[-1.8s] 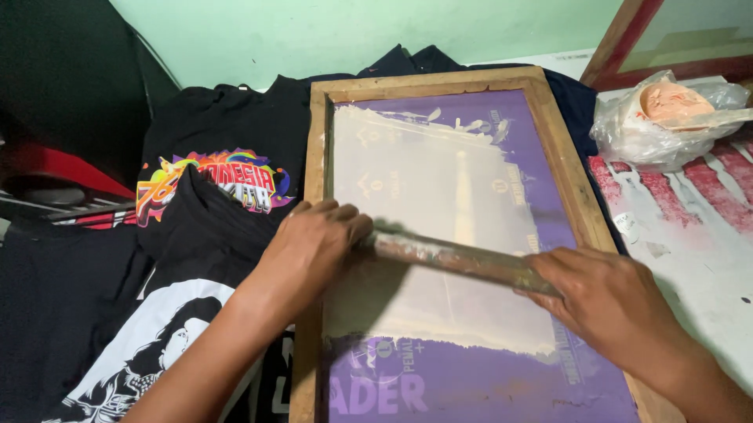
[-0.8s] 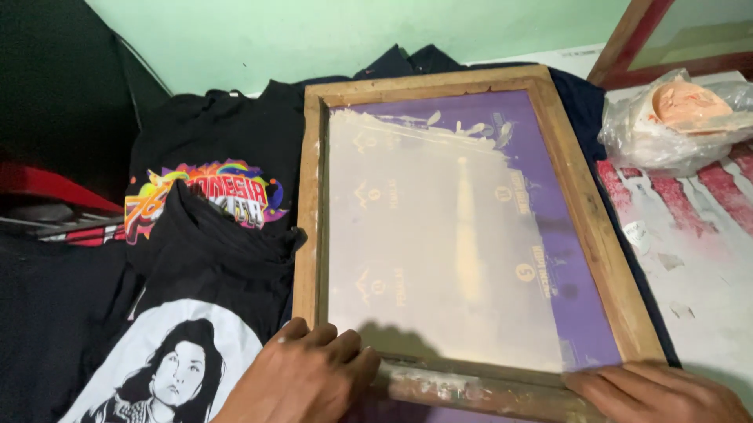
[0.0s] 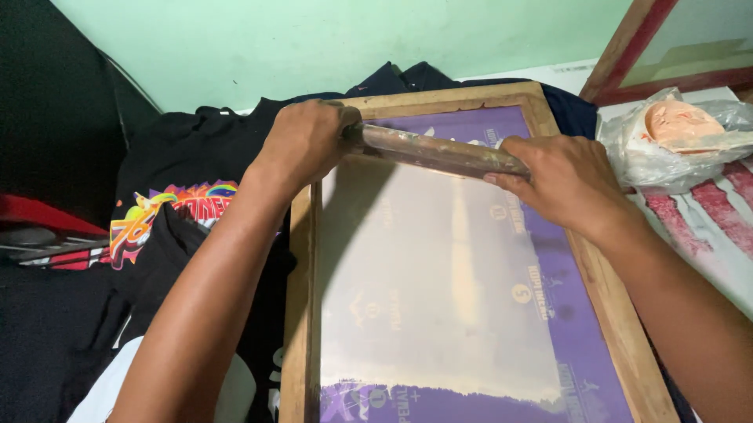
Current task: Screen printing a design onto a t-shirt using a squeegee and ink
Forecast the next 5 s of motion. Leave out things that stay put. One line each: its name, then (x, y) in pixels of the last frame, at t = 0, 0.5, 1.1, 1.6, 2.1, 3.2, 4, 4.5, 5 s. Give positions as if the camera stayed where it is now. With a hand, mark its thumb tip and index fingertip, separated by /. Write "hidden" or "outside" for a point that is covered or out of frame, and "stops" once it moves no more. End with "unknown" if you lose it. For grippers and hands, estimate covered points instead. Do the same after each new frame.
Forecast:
wooden squeegee with yellow blade: (433, 153) (424, 188) (431, 238) (440, 296) (456, 354) (449, 199) (435, 188) (446, 285) (456, 373)
left hand: (337, 138)/(344, 136) (343, 180)/(342, 185) (345, 234)/(347, 236) (349, 296)/(346, 298) (354, 370)/(348, 366) (351, 179)/(361, 154) (351, 180)/(338, 171) (348, 272)/(335, 275) (351, 376)/(345, 372)
right hand: (491, 179)/(509, 157) (494, 218)/(500, 202) (518, 278)/(518, 257) (528, 349)/(528, 317) (553, 412)/(542, 368) (523, 223)/(525, 214) (500, 218)/(514, 208) (524, 320)/(529, 304) outside/(553, 386)

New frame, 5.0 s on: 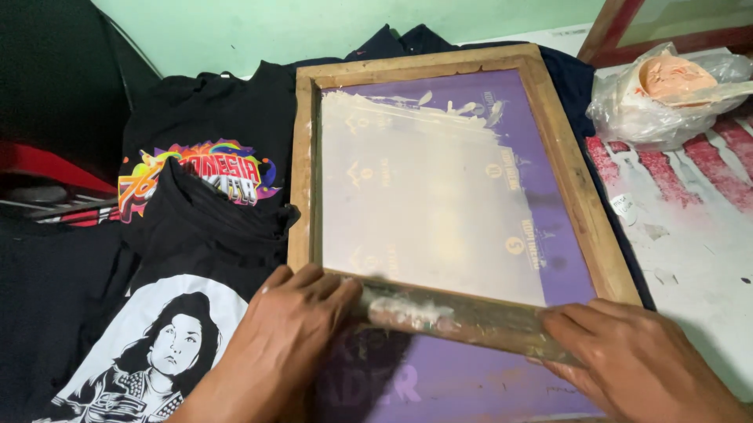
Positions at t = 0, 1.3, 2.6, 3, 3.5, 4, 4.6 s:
wooden squeegee with yellow blade: (453, 317) (429, 118) (450, 328) (460, 355) (433, 135) (420, 132) (422, 183)
left hand: (352, 315)/(346, 311) (355, 115)/(342, 98) (348, 335)/(347, 317) (341, 339)/(337, 335) (341, 117)/(337, 111) (341, 118)/(348, 97) (348, 187)/(337, 173)
right hand: (557, 367)/(546, 332) (486, 147)/(514, 132) (563, 382)/(546, 344) (570, 392)/(571, 370) (495, 164)/(514, 160) (489, 163)/(497, 150) (502, 219)/(510, 207)

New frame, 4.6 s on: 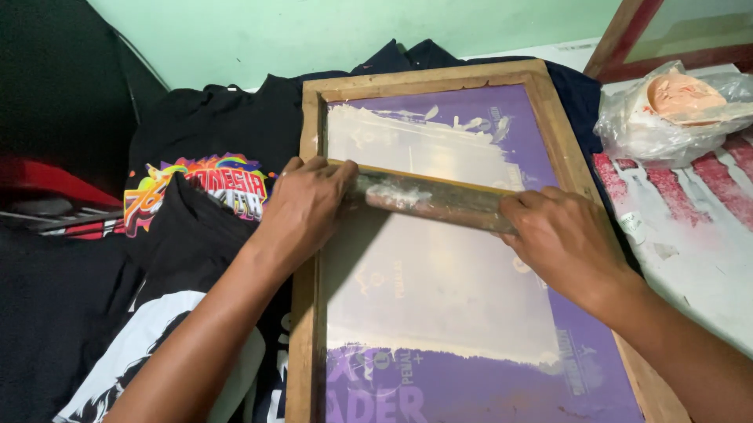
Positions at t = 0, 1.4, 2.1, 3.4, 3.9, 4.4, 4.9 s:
wooden squeegee with yellow blade: (428, 200) (440, 253) (445, 268) (450, 156) (429, 132) (438, 230) (451, 332)
left hand: (354, 203)/(343, 189) (348, 258)/(347, 258) (348, 276)/(351, 260) (346, 134)/(363, 113) (347, 123)/(361, 95) (340, 218)/(367, 197) (349, 330)/(364, 304)
right hand: (508, 236)/(516, 224) (523, 299)/(521, 269) (526, 313)/(521, 283) (528, 187)/(531, 179) (504, 161)/(511, 150) (526, 270)/(527, 260) (551, 379)/(548, 356)

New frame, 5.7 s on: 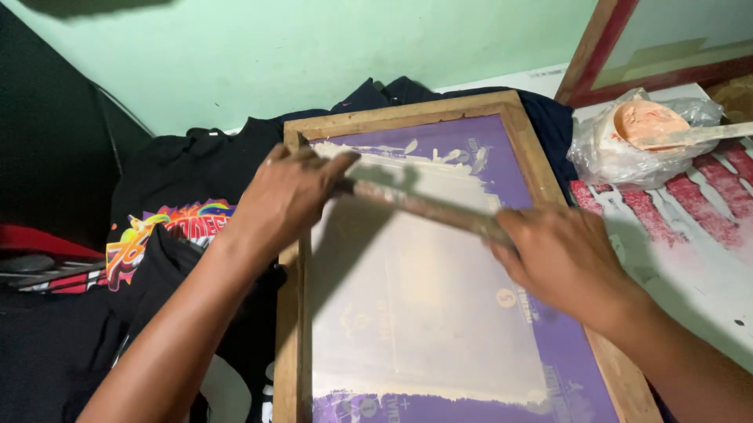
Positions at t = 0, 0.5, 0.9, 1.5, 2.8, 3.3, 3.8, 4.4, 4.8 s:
wooden squeegee with yellow blade: (414, 206) (403, 201) (411, 245) (436, 346) (402, 175) (410, 248) (434, 358) (443, 402) (450, 394)
left hand: (342, 185)/(353, 160) (326, 190)/(342, 175) (322, 246)/(340, 224) (332, 364)/(357, 329) (323, 167)/(336, 149) (331, 250)/(324, 246) (333, 381)/(341, 356) (326, 409)/(339, 412) (334, 382)/(330, 381)
right hand: (497, 238)/(499, 233) (482, 233)/(480, 230) (502, 277)/(485, 262) (534, 381)/(516, 357) (475, 203)/(477, 186) (502, 263)/(493, 263) (541, 417)/(520, 354) outside/(533, 384) outside/(548, 401)

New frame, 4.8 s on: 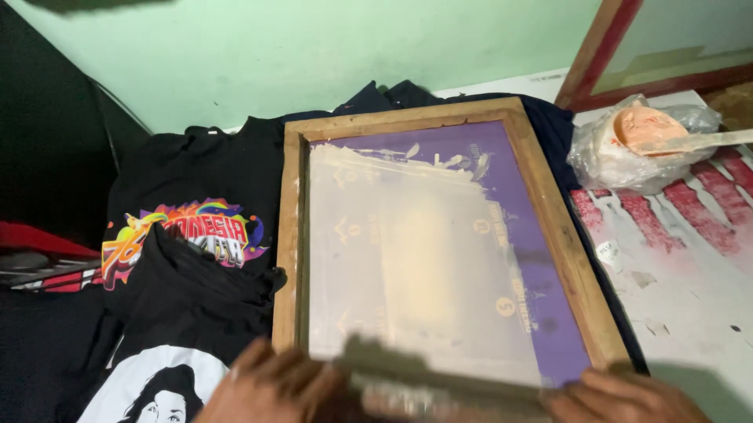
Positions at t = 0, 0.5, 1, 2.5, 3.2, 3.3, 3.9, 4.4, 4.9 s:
wooden squeegee with yellow blade: (447, 396) (414, 185) (402, 199) (435, 308) (398, 160) (394, 163) (403, 236) (425, 341) (445, 411)
left hand: (331, 385)/(327, 383) (332, 168)/(342, 135) (325, 187)/(340, 178) (295, 303)/(343, 251) (319, 158)/(325, 127) (318, 159)/(324, 128) (322, 235)/(331, 204) (301, 352)/(339, 302) (341, 416)/(354, 364)
right hand: outside/(544, 403) (492, 227)/(501, 211) (474, 239)/(471, 226) (547, 352)/(544, 330) (462, 186)/(476, 171) (457, 187)/(475, 173) (473, 264)/(492, 251) (537, 370)/(530, 359) outside/(554, 421)

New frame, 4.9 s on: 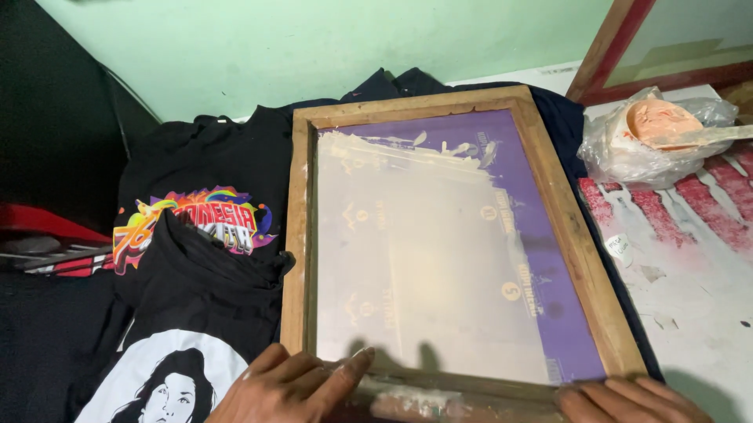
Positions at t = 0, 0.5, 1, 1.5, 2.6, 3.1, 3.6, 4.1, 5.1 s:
wooden squeegee with yellow blade: (453, 399) (422, 193) (411, 183) (408, 204) (415, 229) (430, 283) (435, 303) (441, 340) (413, 143)
left hand: (351, 400)/(365, 351) (333, 176)/(348, 136) (328, 172)/(344, 146) (318, 200)/(345, 176) (315, 231)/(340, 211) (319, 281)/(348, 258) (315, 310)/(352, 275) (310, 381)/(351, 315) (322, 131)/(344, 106)
right hand: outside/(560, 414) (489, 226)/(515, 221) (485, 214)/(488, 196) (483, 239)/(487, 217) (484, 264)/(493, 250) (519, 312)/(509, 298) (521, 330)/(512, 309) (532, 355)/(524, 357) (488, 166)/(498, 148)

